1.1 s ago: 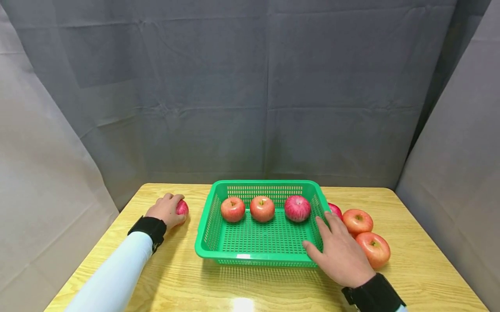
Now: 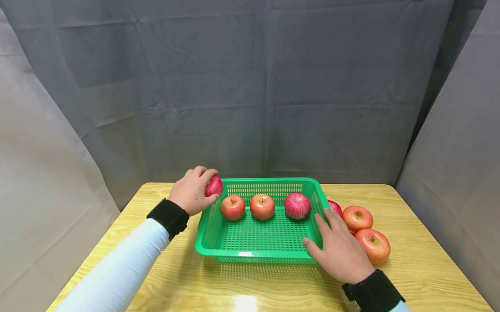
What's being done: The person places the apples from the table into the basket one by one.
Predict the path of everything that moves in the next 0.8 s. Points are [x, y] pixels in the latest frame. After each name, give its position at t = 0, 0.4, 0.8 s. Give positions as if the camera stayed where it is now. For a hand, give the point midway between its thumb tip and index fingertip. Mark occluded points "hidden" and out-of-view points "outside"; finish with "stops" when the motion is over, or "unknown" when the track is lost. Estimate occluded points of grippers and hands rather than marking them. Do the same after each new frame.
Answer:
dark pink-red apple: [212, 186] [235, 196] [251, 206]
left hand: [225, 184] [248, 193] [264, 204]

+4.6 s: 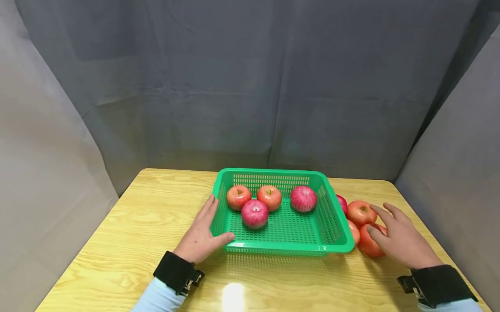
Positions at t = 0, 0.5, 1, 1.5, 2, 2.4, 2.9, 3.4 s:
orange-red apple: [373, 241] [370, 239] [370, 239] [378, 235] [370, 210] [336, 197] [301, 199] [288, 206]
right hand: [371, 216] [364, 232] [365, 234] [372, 233] [368, 209] [337, 194] [306, 198] [292, 205]

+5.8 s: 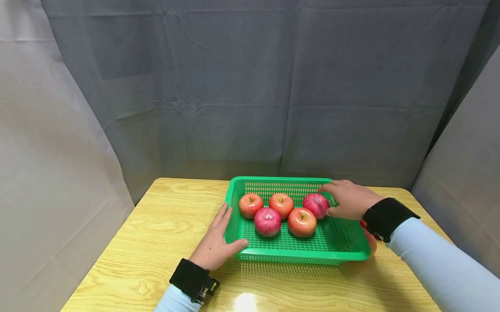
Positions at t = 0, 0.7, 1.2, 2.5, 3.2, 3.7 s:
orange-red apple: [366, 224] [366, 224] [376, 223] [375, 217] [359, 198] [333, 201]
right hand: [328, 202] [369, 201] [376, 215] [373, 212] [358, 198] [332, 201]

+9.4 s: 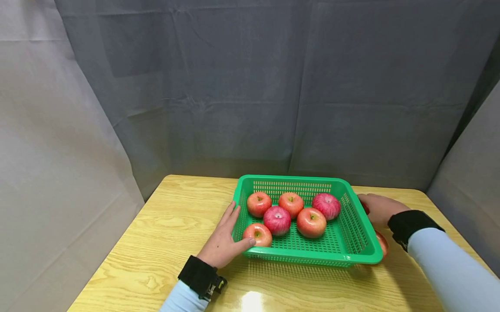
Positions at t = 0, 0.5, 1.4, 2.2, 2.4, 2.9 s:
dark pink-red apple: [366, 209] [368, 211] [381, 219] [362, 194] [345, 199] [314, 217]
right hand: [355, 211] [365, 212] [375, 212] [359, 194] [341, 198] [313, 214]

